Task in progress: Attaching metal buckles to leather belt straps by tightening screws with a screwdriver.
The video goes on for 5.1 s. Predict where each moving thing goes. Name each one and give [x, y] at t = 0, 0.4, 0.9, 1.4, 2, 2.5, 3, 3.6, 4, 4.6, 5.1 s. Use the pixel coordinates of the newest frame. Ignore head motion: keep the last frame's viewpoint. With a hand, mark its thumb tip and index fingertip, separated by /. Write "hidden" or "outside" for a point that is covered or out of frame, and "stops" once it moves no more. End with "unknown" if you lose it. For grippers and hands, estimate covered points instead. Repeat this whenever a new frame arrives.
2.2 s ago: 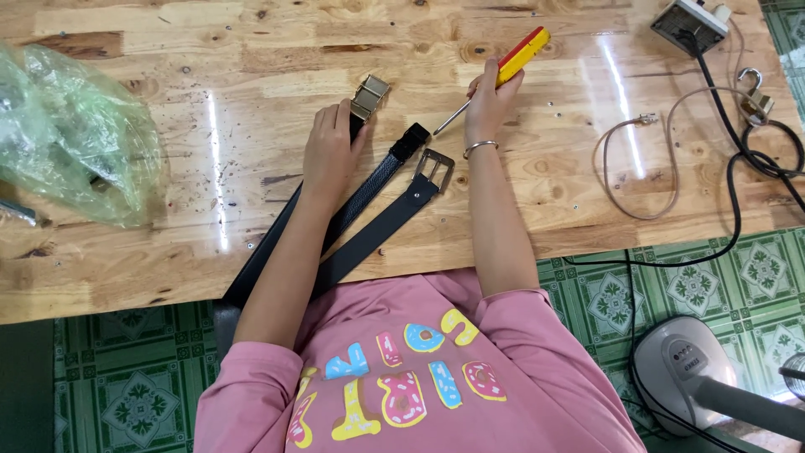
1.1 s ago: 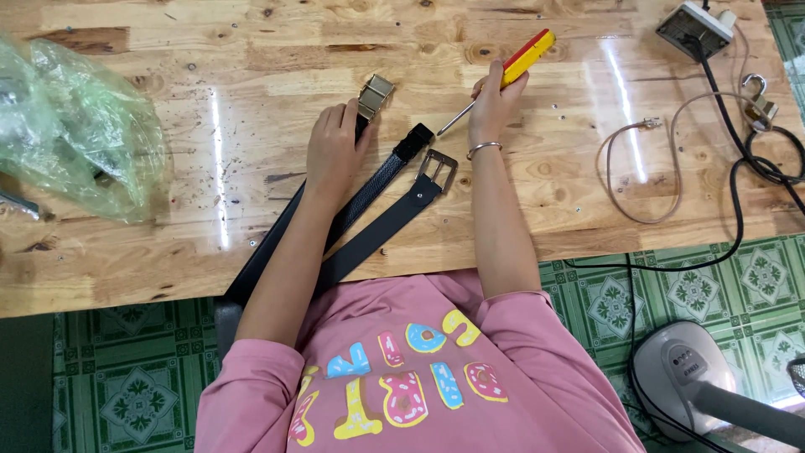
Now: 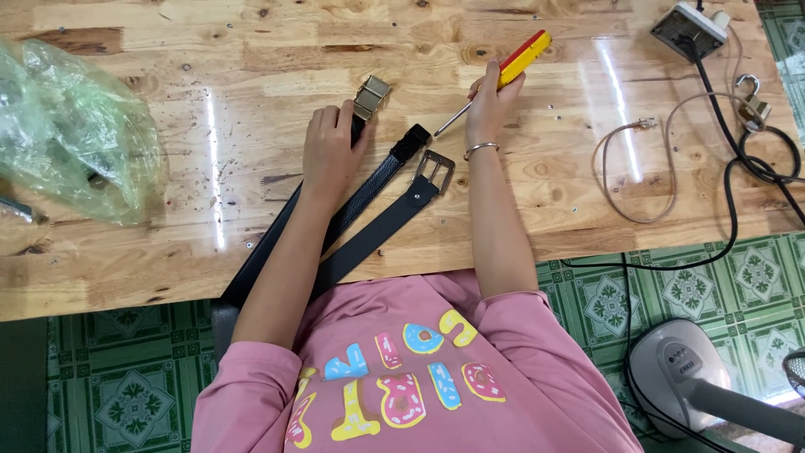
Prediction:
yellow and red screwdriver: [511, 69] [511, 71] [509, 77] [523, 78] [523, 77] [518, 74] [518, 73] [498, 70] [524, 79] [455, 81] [460, 78]
right hand: [493, 60]/[497, 65] [497, 61]/[499, 68] [492, 68]/[500, 69] [511, 65]/[535, 68] [510, 65]/[525, 70] [505, 63]/[517, 65] [501, 62]/[520, 61] [482, 60]/[495, 61] [521, 64]/[520, 72] [460, 63]/[449, 69] [444, 64]/[449, 69]

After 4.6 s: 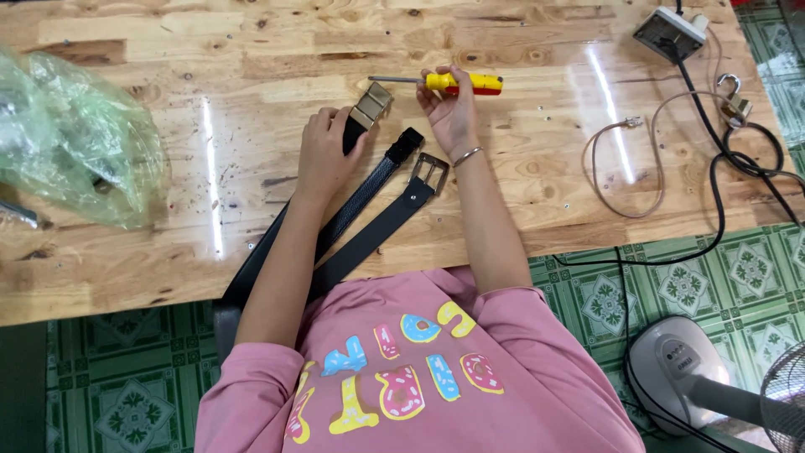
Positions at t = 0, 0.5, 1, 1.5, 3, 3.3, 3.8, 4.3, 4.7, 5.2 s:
yellow and red screwdriver: [448, 83] [452, 80] [450, 82] [437, 82] [409, 176] [405, 181] [400, 184] [397, 190] stops
black belt with gold clamp buckle: [361, 118] [359, 116] [358, 115] [338, 103] [357, 117] stops
left hand: [365, 133]/[349, 109] [364, 132]/[350, 102] [364, 126]/[351, 107] [349, 118]/[331, 93] [367, 127]/[347, 113] stops
right hand: [452, 65]/[442, 71] [437, 67]/[442, 72] [437, 68]/[443, 71] [410, 76]/[419, 73] [384, 157]/[376, 157] [377, 155]/[373, 150] [379, 173]/[368, 163] stops

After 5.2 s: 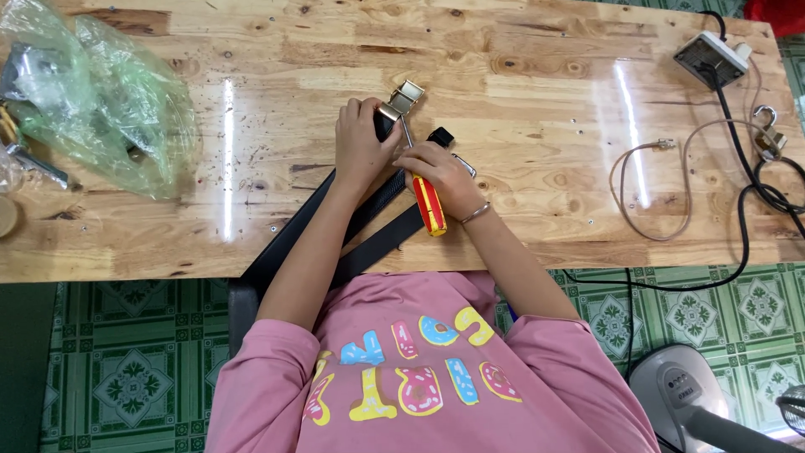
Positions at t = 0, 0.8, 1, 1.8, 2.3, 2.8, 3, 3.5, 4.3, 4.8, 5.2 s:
yellow and red screwdriver: [421, 189] [436, 182] [445, 173] [441, 139] [445, 126] [455, 115] [453, 115] stops
left hand: [399, 125]/[379, 108] [399, 124]/[393, 109] [400, 124]/[393, 111] [402, 123]/[397, 110] [362, 102]/[337, 69] [362, 102]/[344, 72] [364, 101]/[347, 72] [383, 117]/[385, 106] [396, 122]/[397, 113] [401, 134]/[402, 131] [398, 135]/[391, 105]
right hand: [403, 171]/[395, 162] [418, 160]/[409, 158] [426, 153]/[416, 150] [450, 139]/[451, 124] [460, 130]/[455, 108] [468, 123]/[466, 102] [468, 124]/[464, 105] [468, 128]/[462, 107] [468, 129]/[461, 106] [464, 131]/[458, 102] [464, 130]/[457, 111]

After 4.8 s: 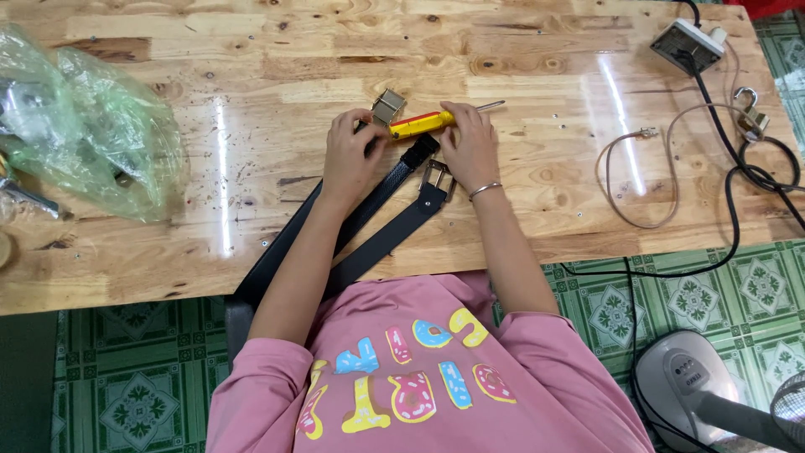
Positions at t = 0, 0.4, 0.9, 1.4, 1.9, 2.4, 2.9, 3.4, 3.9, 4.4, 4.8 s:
yellow and red screwdriver: [433, 121] [433, 124] [438, 116] [469, 94] [482, 141] [487, 131] [494, 119] [498, 112] [496, 115] [489, 111] [504, 116]
left hand: [385, 142]/[385, 138] [382, 142]/[373, 114] [391, 148]/[383, 131] [417, 176]/[401, 152] [412, 173]/[398, 150] [416, 174]/[411, 150] [418, 166]/[414, 151] [424, 171]/[420, 156] stops
right hand: [447, 134]/[439, 106] [448, 133]/[439, 115] [449, 127]/[448, 105] [468, 119]/[479, 96] [456, 138]/[459, 135] [469, 127]/[467, 125] [477, 114]/[475, 117] [477, 105]/[476, 116] [478, 107]/[472, 117] [475, 103]/[467, 117] [497, 100]/[489, 110]

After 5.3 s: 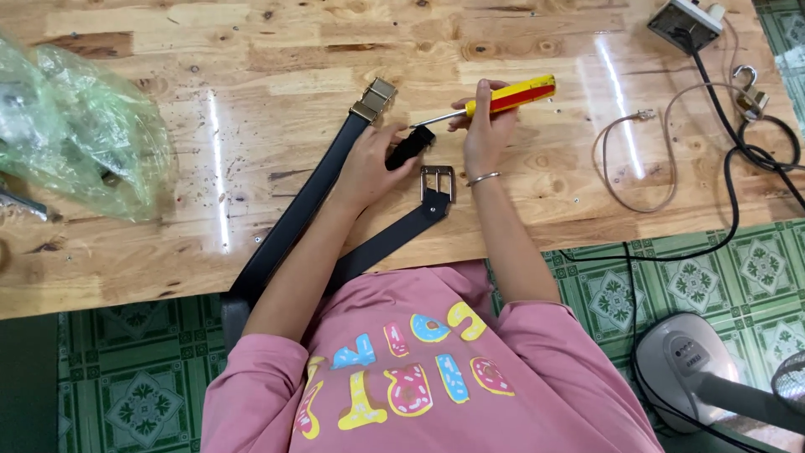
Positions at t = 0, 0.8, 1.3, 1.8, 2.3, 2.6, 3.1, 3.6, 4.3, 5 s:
yellow and red screwdriver: [496, 101] [486, 99] [484, 95] [471, 81] [485, 82] [512, 93] [469, 75] [457, 80] [497, 73] [512, 78]
textured belt with black buckle: [407, 148] [410, 144] [411, 144] [405, 144] [408, 142] [415, 139] [426, 140] stops
black belt with square pin buckle: [435, 204] [435, 204] [435, 204] [435, 204] [435, 204] [435, 204] [435, 204] [452, 186] [443, 175] [442, 175]
left hand: [415, 158]/[406, 127] [416, 156]/[396, 148] [415, 155]/[396, 148] [413, 154]/[394, 146] [415, 155]/[396, 143] [421, 157]/[409, 147] [424, 165]/[421, 148] [435, 206]/[424, 186] [429, 193]/[428, 177] [427, 193]/[427, 175]
right hand: [484, 80]/[486, 85] [476, 85]/[477, 85] [469, 82]/[474, 85] [453, 74]/[455, 79] [471, 72]/[472, 78] [503, 78]/[499, 94] [450, 72]/[450, 79] [437, 80]/[444, 75] [477, 67]/[483, 75] [497, 64]/[497, 72]

